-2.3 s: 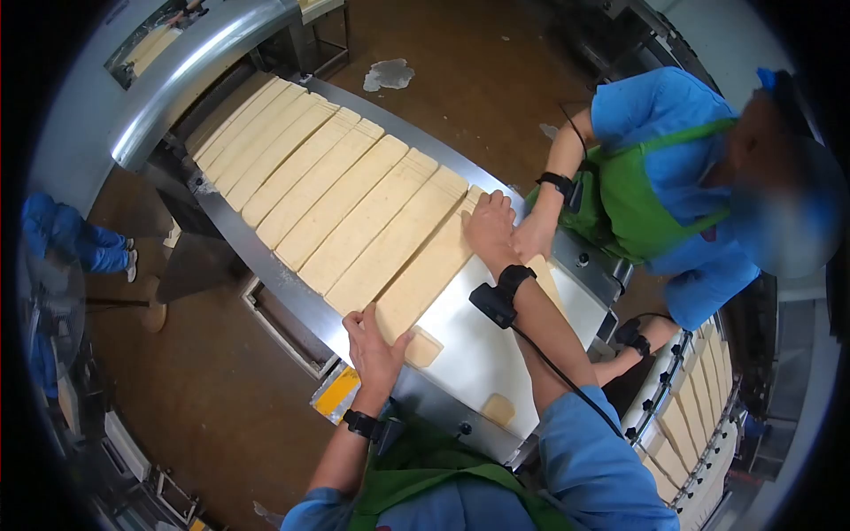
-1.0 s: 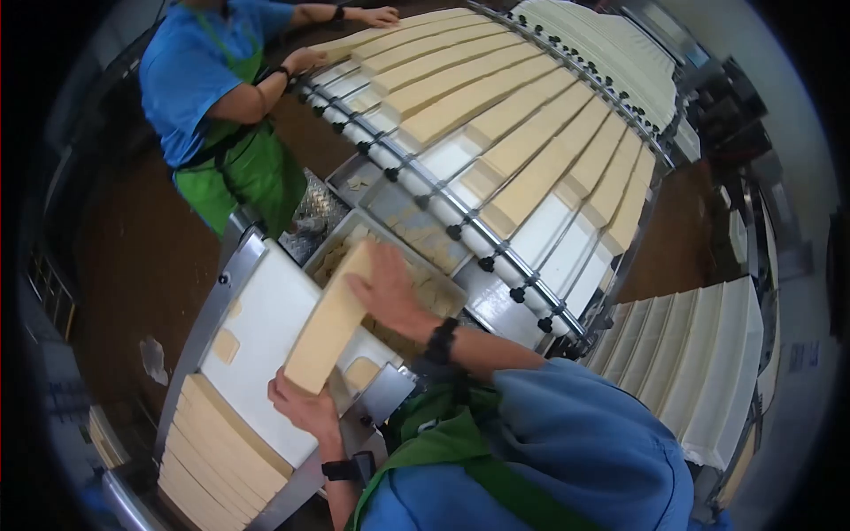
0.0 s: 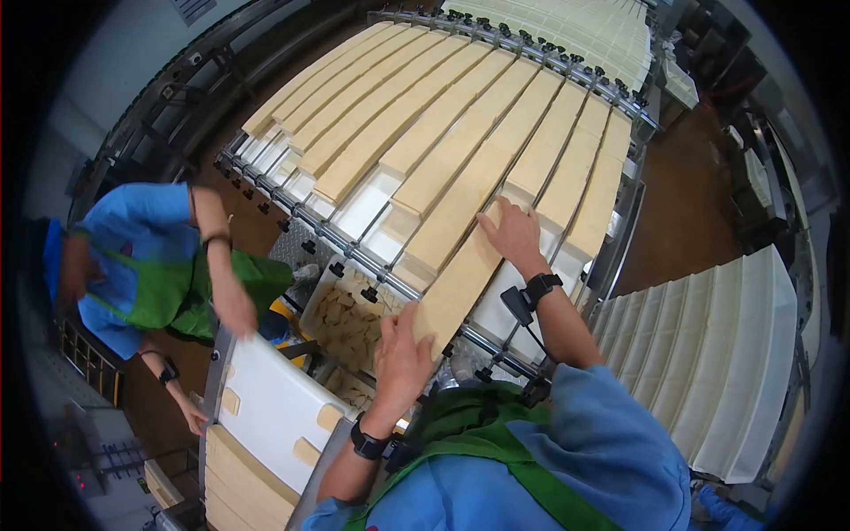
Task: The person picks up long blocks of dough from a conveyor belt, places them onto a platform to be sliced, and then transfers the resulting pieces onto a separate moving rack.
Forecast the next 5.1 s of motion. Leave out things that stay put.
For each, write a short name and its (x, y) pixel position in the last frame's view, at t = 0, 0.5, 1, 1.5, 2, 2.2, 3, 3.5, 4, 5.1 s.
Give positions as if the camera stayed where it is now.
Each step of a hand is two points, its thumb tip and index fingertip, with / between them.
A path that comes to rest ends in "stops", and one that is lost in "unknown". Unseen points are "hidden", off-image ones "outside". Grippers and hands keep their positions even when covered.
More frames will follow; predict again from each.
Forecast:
long dough block: (461, 281) (464, 280) (490, 247) (456, 274) (462, 266) (464, 258) (475, 250) (475, 247) (465, 240) (465, 240)
long dough block: hidden hidden (244, 479) (244, 479) (244, 479) (244, 479) (244, 479) (244, 479) (229, 487) (235, 456)
small dough slice: (307, 451) (307, 451) (307, 451) (307, 451) (307, 451) (292, 428) (328, 395) hidden hidden hidden
left hand: (428, 340)/(412, 304) (430, 339)/(417, 303) (443, 307)/(426, 275) (407, 335)/(400, 295) (336, 385)/(322, 370) (325, 425)/(318, 414) (340, 435)/(339, 428) (315, 460)/(312, 454) (288, 490)/(276, 505) (287, 467)/(263, 470)
right hand: (478, 218)/(500, 204) (480, 217)/(501, 205) (461, 283)/(473, 249) (448, 316)/(426, 302) (440, 318)/(430, 309) (441, 315)/(430, 309) (443, 312)/(425, 309) (441, 312)/(426, 280) (237, 433)/(224, 426) (240, 388)/(240, 365)

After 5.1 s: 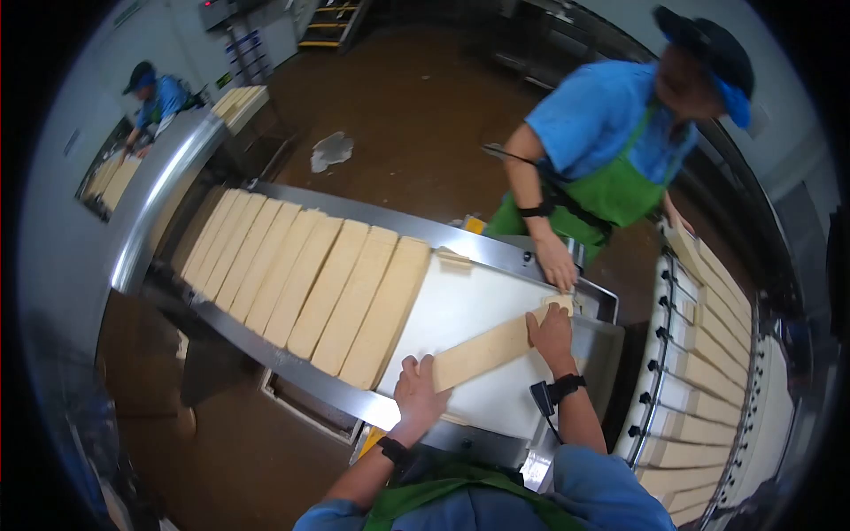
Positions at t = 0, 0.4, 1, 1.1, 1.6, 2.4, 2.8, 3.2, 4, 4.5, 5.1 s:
long dough block: (485, 349) (539, 383) (652, 516) (648, 515) (665, 515) (669, 503) stops
long dough block: (386, 313) (386, 313) (386, 313) (386, 313) (386, 313) (386, 313) (428, 326) (431, 328) (512, 362) (666, 502) outside
left hand: (446, 390)/(427, 356) (471, 402)/(471, 371) (609, 527)/(636, 501) (612, 528)/(632, 504) (621, 510)/(639, 492) (546, 424)/(550, 401) (420, 396)/(386, 376) (431, 393)/(395, 370) (461, 396)/(451, 362) (614, 483)/(645, 464) outside/(617, 518)
right hand: (524, 312)/(547, 308) (562, 368)/(583, 364) (671, 506)/(671, 507) (665, 501)/(665, 501) (636, 509)/(655, 502) (599, 431)/(618, 407) (453, 298)/(462, 269) (442, 273)/(456, 258) (549, 340)/(565, 333) (671, 505)/(675, 510) (663, 524)/(671, 524)

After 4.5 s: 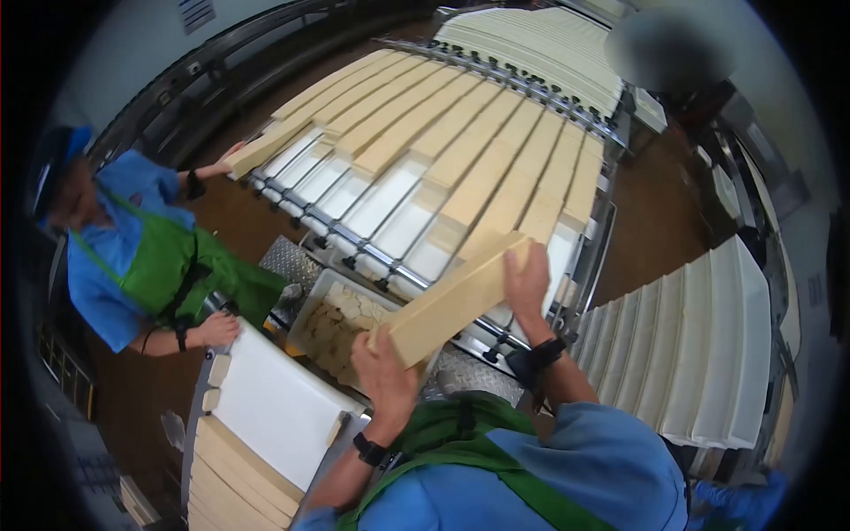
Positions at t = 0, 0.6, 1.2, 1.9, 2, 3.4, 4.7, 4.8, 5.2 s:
long dough block: (454, 300) (550, 283) (551, 282) (553, 272) (547, 274) (522, 221) stops
long dough block: (248, 463) (248, 463) (248, 463) (248, 463) (248, 463) (269, 435) (348, 240) (357, 228) (381, 199)
small dough slice: hidden hidden (528, 339) (387, 355) (380, 355) hidden hidden hidden hidden
left hand: (403, 361)/(379, 325) (536, 333)/(508, 315) (521, 335)/(509, 310) (386, 355)/(370, 344) (379, 355)/(362, 344) (305, 474)/(281, 490) (326, 297)/(296, 271) (335, 278)/(304, 250) (358, 217)/(325, 202)
right hand: (506, 252)/(523, 241) (567, 228)/(573, 216) (536, 329)/(541, 286) (532, 333)/(534, 330) (527, 337)/(529, 337) (218, 423)/(212, 409) (364, 180)/(377, 164) (376, 169)/(389, 157) (399, 168)/(415, 155)

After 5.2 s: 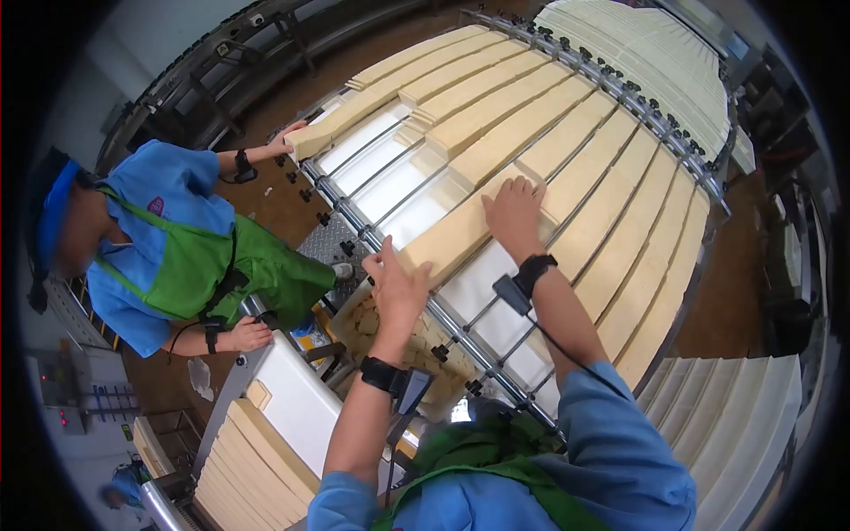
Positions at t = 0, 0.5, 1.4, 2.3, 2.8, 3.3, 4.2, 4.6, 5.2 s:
long dough block: (457, 232) (453, 237) (483, 211) stops
long dough block: (272, 454) (272, 454) (289, 441) (308, 409) (393, 330) (477, 276) (483, 273) (497, 259) (487, 292)
small dough slice: hidden hidden hidden hidden hidden hidden (433, 326) (366, 398) hidden
left hand: (425, 268)/(386, 240) (411, 278)/(386, 257) (321, 487)/(296, 496) (328, 460)/(295, 463) (359, 392)/(326, 373) (449, 339)/(420, 291) (421, 331)/(411, 291) (364, 395)/(336, 376) (308, 510)/(298, 511)
right hand: (485, 200)/(508, 185) (425, 269)/(419, 237) (245, 418)/(232, 406) (271, 376)/(271, 355) (416, 273)/(434, 251) (499, 227)/(523, 214) (456, 315)/(442, 281) (446, 316)/(431, 306) (417, 324)/(396, 300)

